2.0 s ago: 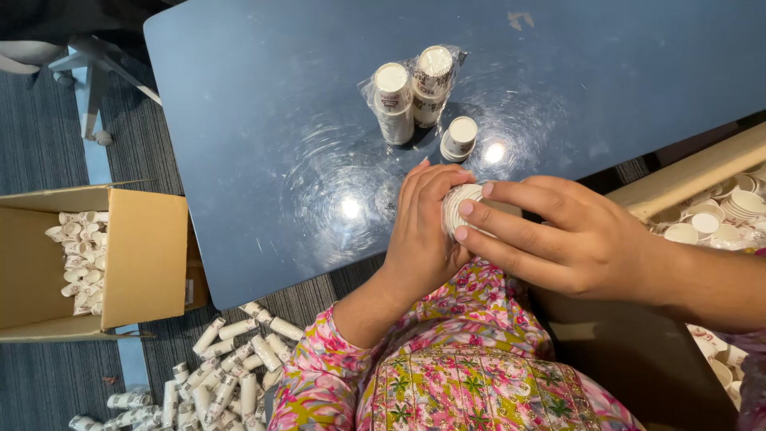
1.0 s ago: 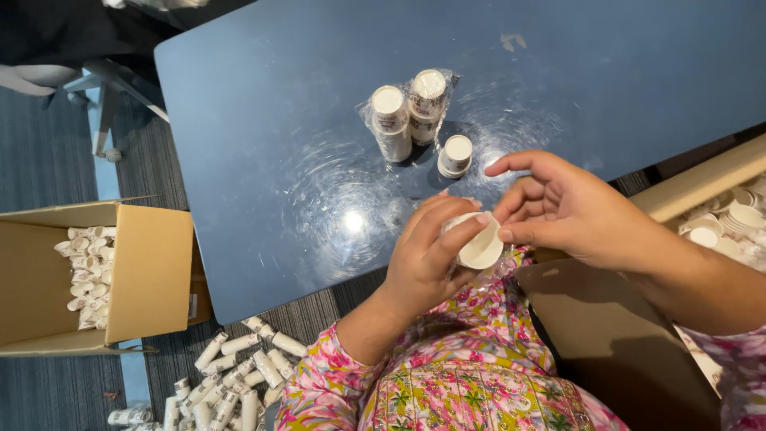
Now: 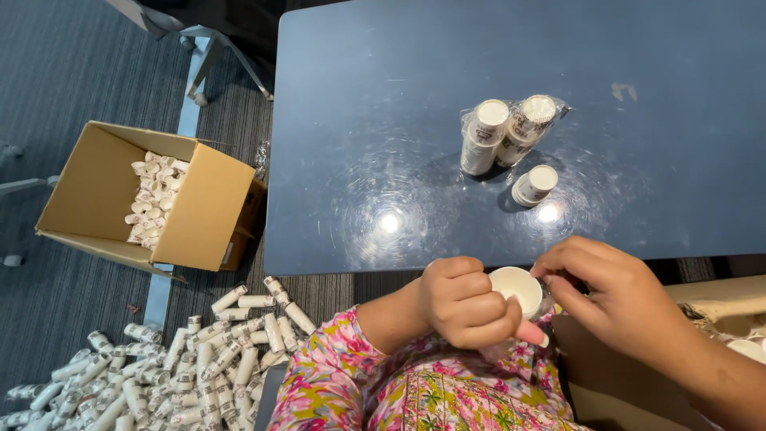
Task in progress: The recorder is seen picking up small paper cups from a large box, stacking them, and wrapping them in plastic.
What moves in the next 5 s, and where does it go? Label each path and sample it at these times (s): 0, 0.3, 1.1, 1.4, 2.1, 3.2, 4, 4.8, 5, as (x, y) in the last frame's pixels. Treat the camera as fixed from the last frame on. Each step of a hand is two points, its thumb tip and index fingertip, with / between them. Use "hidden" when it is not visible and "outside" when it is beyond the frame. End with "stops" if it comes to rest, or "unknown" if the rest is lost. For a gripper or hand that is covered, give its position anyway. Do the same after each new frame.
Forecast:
paper cup stack in clear plastic sleeve: (515, 296) (517, 286) (521, 270) (517, 265) (518, 262) (498, 223) (502, 231) (535, 266) (488, 240)
short stack of paper cups: (535, 186) (535, 186) (535, 186) (535, 186) (537, 186) (583, 170) (537, 226) (539, 263) hidden
left hand: (546, 331)/(507, 306) (541, 340)/(505, 294) (534, 303)/(512, 210) (523, 293)/(527, 233) (527, 286)/(514, 243) (502, 238)/(487, 207) (522, 255)/(496, 209) (536, 290)/(540, 236) (498, 262)/(486, 211)
right hand: (549, 282)/(543, 272) (553, 286)/(545, 268) (561, 269)/(552, 252) (509, 323)/(519, 270) (542, 209)/(532, 166) (589, 171)/(594, 158) (560, 253)/(564, 230) (542, 248)/(532, 182) (548, 195)/(548, 153)

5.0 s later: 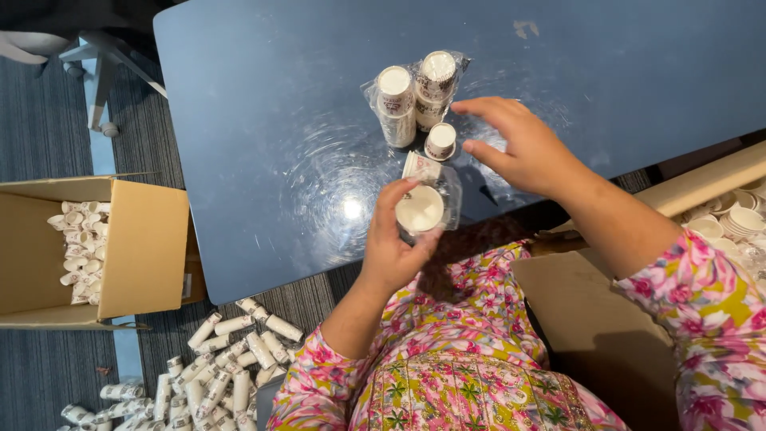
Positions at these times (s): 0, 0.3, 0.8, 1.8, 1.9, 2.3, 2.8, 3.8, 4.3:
paper cup stack in clear plastic sleeve: (421, 211) (419, 208) (447, 215) (444, 218) (450, 218) (446, 222) (399, 225) (430, 217) (465, 216)
white paper cup with HOT print: (440, 141) (453, 154) (500, 167) (474, 198) (466, 207) hidden hidden hidden hidden
small paper cup with HOT print: (421, 169) (421, 169) (421, 169) (421, 169) (421, 169) (421, 169) (422, 171) (442, 210) hidden
left hand: (436, 230)/(411, 182) (434, 221)/(412, 183) (464, 234)/(437, 183) (470, 235)/(437, 177) (472, 236)/(441, 178) (470, 248)/(435, 183) (404, 230)/(391, 200) (460, 233)/(407, 179) (468, 247)/(471, 207)
right hand: (469, 150)/(458, 108) (457, 173)/(436, 139) (539, 156)/(517, 124) (492, 224)/(487, 191) (484, 236)/(479, 206) (479, 265)/(441, 225) (440, 193)/(418, 153) (478, 232)/(458, 220) (484, 185)/(479, 183)

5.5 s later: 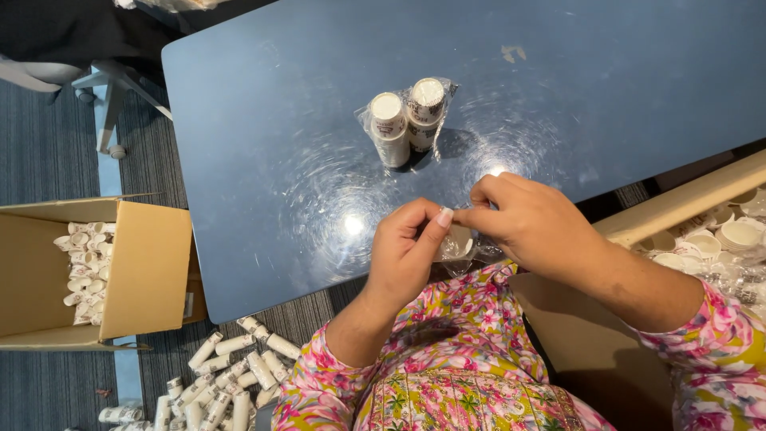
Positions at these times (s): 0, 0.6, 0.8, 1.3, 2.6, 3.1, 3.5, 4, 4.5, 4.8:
paper cup stack in clear plastic sleeve: (454, 241) (469, 221) (482, 199) (465, 260) (414, 156) (476, 133) (460, 133) (465, 125) (454, 134) (445, 154)
left hand: (445, 215)/(446, 231) (399, 212)/(404, 188) (448, 247)/(420, 195) (459, 224)/(447, 225) (442, 176)/(403, 153) (446, 171)/(393, 139) (426, 151)/(372, 98) (419, 155)/(393, 108) (416, 151)/(390, 111) (410, 146)/(383, 112)
right hand: (487, 231)/(461, 215) (497, 218)/(507, 205) (489, 215)/(500, 199) (470, 237)/(461, 205) (491, 128)/(487, 106) (464, 160)/(471, 125) (456, 161)/(460, 128) (461, 156)/(465, 123) (455, 168)/(453, 129) (452, 182)/(442, 147)

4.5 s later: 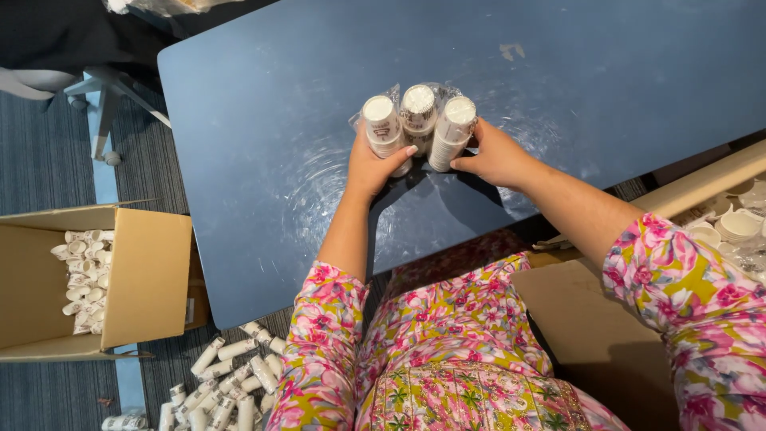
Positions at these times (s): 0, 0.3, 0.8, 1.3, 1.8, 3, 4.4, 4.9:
paper cup stack in clear plastic sleeve: (451, 133) (442, 153) (443, 143) (441, 145) (443, 138) (454, 124) (516, 142) (516, 142)
wrapped cup stack with red print: (385, 133) (378, 131) (394, 141) (390, 144) (387, 137) (385, 141) (465, 164) (465, 164)
unwrapped stack of nested paper cups: hidden hidden hidden hidden hidden hidden (698, 271) (727, 300)
left hand: (414, 150)/(387, 111) (407, 145)/(379, 113) (418, 176)/(396, 118) (416, 173)/(395, 113) (411, 162)/(378, 105) (375, 167)/(344, 98) (695, 296)/(745, 223) (708, 319)/(734, 274)
right hand: (453, 166)/(449, 127) (450, 180)/(439, 146) (434, 177)/(446, 104) (438, 177)/(436, 108) (442, 167)/(444, 109) (467, 158)/(471, 98) (707, 255)/(706, 246) (686, 325)/(684, 325)

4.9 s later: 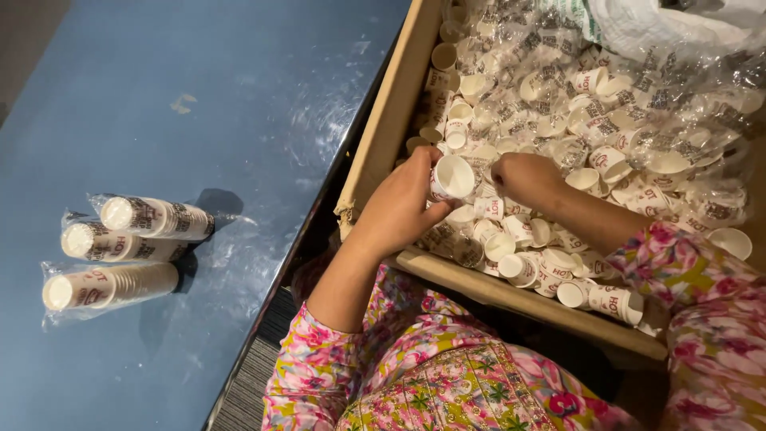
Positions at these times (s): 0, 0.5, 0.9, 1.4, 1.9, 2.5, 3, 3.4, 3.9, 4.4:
unwrapped stack of nested paper cups: (451, 178) (453, 179) (460, 185) (456, 181) (450, 166) (445, 162) (433, 162) stops
loose white paper cup: hidden hidden hidden hidden hidden hidden hidden hidden (461, 150) (464, 121)
left hand: (454, 202)/(438, 157) (464, 207)/(446, 153) (456, 212)/(465, 156) (463, 210)/(456, 157) (460, 198)/(453, 136) (451, 188)/(441, 135) (447, 184)/(412, 123) (454, 186)/(436, 123) (444, 180)/(427, 125) (441, 186)/(423, 127)
right hand: (503, 186)/(505, 186) (478, 199)/(470, 186) (530, 159)/(531, 156) (545, 128)/(535, 115) (490, 146)/(472, 136) (452, 182)/(447, 163) (484, 149)/(485, 122) (470, 148)/(458, 135) (459, 161)/(460, 140) (468, 139)/(456, 110)

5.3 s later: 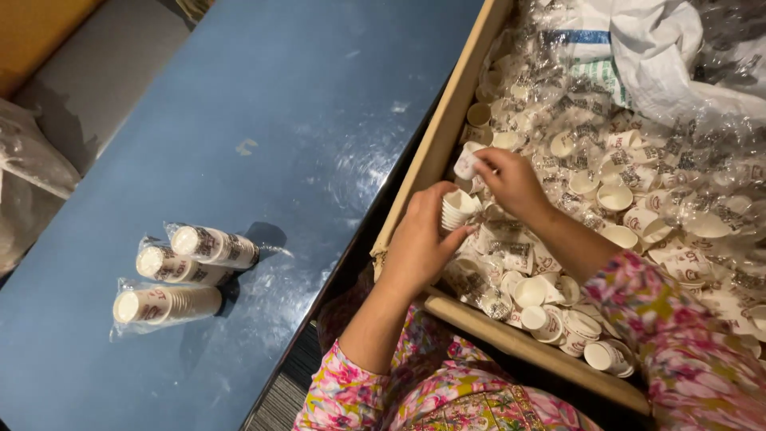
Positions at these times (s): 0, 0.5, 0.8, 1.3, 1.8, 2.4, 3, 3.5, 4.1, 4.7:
unwrapped stack of nested paper cups: (458, 210) (469, 224) (429, 199) (443, 207) (466, 221) (460, 204) (469, 213) (472, 214) (485, 229) (486, 227)
loose white paper cup: hidden hidden (470, 187) (487, 180) hidden hidden hidden hidden hidden hidden
left hand: (461, 230)/(448, 185) (486, 245)/(461, 180) (449, 212)/(428, 179) (457, 217)/(438, 178) (480, 243)/(464, 170) (472, 221)/(459, 174) (474, 233)/(469, 183) (476, 234)/(469, 184) (490, 261)/(489, 180) (489, 257)/(495, 197)
right hand: (475, 167)/(472, 162) (485, 242)/(479, 234) (477, 163)/(472, 157) (492, 172)/(492, 168) (465, 199)/(459, 187) (551, 225)/(532, 202) (529, 249)/(533, 233) (543, 265)/(547, 243) (505, 260)/(488, 209) (519, 235)/(510, 204)

